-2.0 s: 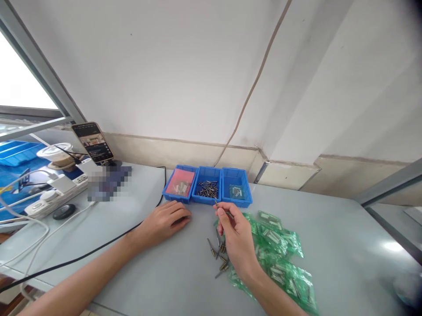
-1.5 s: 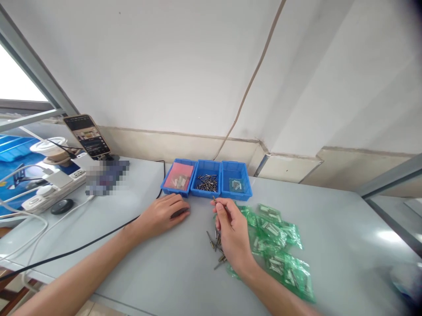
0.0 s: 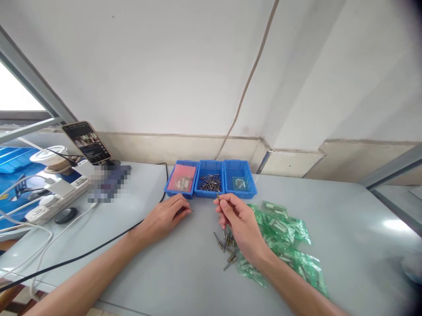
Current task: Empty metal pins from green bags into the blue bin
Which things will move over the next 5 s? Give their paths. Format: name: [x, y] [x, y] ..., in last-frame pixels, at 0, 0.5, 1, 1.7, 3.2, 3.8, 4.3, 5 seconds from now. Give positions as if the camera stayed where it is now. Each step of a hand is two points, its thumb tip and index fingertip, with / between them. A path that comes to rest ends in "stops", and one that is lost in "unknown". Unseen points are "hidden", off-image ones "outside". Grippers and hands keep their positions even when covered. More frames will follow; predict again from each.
thin metal pin: [219, 197] [220, 195] [216, 200] [219, 201] [213, 233] [224, 206] [227, 204] [215, 200]
right hand: [221, 198]/[216, 204] [221, 196]/[219, 201] [219, 202]/[217, 204] [218, 201]/[216, 204] [216, 234]/[220, 241] [221, 208]/[225, 213] [225, 196]/[229, 203] [216, 203]/[224, 212]

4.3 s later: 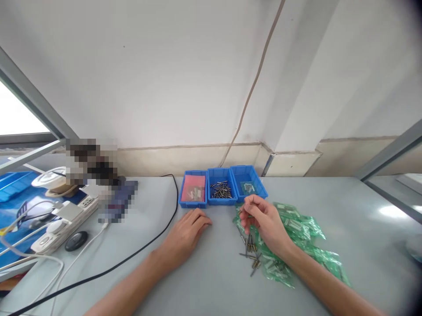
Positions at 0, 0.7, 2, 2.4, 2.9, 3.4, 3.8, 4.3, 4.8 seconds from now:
thin metal pin: [245, 210] [233, 207] [228, 212] [235, 205] [236, 202] [239, 209] [240, 205] [232, 211] [232, 209]
left hand: [205, 225]/[212, 226] [205, 225]/[210, 223] [205, 225]/[209, 224] [209, 229]/[213, 229] [212, 226]/[215, 227] [212, 226]/[216, 225] [220, 224]/[223, 223] [215, 224]/[217, 224] [215, 225]/[217, 222]
right hand: [243, 202]/[246, 209] [236, 210]/[243, 218] [233, 212]/[238, 216] [242, 204]/[234, 205] [237, 203]/[236, 205] [237, 211]/[238, 211] [244, 206]/[236, 207] [231, 213]/[232, 211] [235, 211]/[231, 209]

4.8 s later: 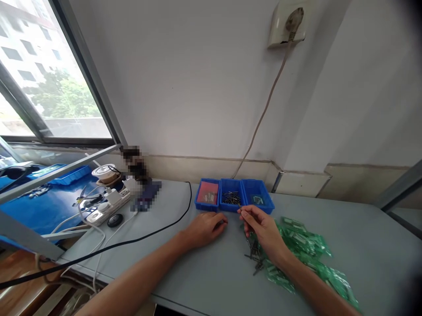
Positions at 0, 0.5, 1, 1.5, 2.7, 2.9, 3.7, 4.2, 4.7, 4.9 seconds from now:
thin metal pin: [240, 211] [241, 212] [247, 212] [247, 209] [246, 204] stops
right hand: [242, 211]/[240, 213] [241, 215]/[244, 217] [245, 211]/[246, 213] [249, 208]/[246, 211] [248, 201]/[245, 205] [250, 202]/[246, 206] [247, 205]/[243, 208] [243, 206]/[244, 210] [245, 205]/[242, 208] [247, 204]/[246, 210]

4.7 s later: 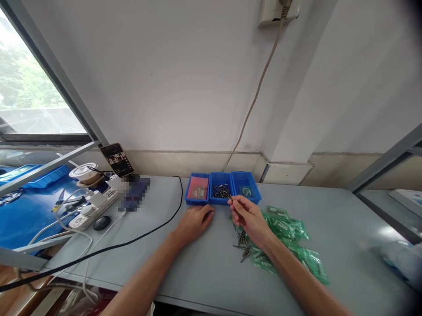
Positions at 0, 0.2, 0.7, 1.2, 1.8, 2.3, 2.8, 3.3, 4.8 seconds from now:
thin metal pin: [231, 200] [233, 201] [230, 199] [231, 198] [221, 216] [217, 216] [229, 213] [230, 213] [239, 207]
right hand: [233, 201]/[230, 203] [235, 200]/[234, 205] [231, 199]/[231, 207] [232, 195]/[229, 201] [223, 216]/[220, 219] [221, 217]/[219, 222] [229, 211]/[232, 215] [229, 208]/[232, 212] [240, 202]/[240, 215]

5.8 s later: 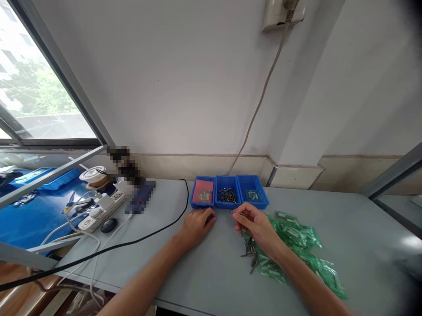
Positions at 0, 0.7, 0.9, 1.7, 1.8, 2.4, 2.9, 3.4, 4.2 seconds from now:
thin metal pin: [235, 215] [237, 209] [240, 209] [239, 210] [240, 210] [236, 212] [242, 209] [244, 209] [240, 208]
left hand: [214, 218]/[213, 218] [219, 223]/[217, 223] stops
right hand: [234, 213]/[238, 218] [240, 209]/[237, 213] [241, 208]/[238, 213] [240, 211]/[238, 213] [241, 209]/[238, 212] [236, 214]/[239, 214] [244, 207]/[242, 214] [245, 206]/[244, 214] [241, 210]/[243, 214]

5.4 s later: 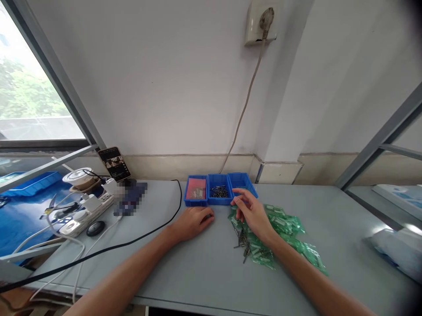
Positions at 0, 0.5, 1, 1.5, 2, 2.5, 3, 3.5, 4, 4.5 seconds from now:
thin metal pin: hidden hidden [232, 216] [232, 209] [227, 205] [225, 206] [230, 206] [226, 205] [229, 202] [230, 201]
right hand: [235, 196]/[233, 192] [236, 225]/[240, 229] [232, 218]/[235, 220] [232, 208]/[238, 210] [229, 207]/[234, 212] [227, 208]/[235, 211] [230, 203]/[227, 208] [227, 207]/[229, 208] [230, 204]/[227, 207] [232, 202]/[231, 206]

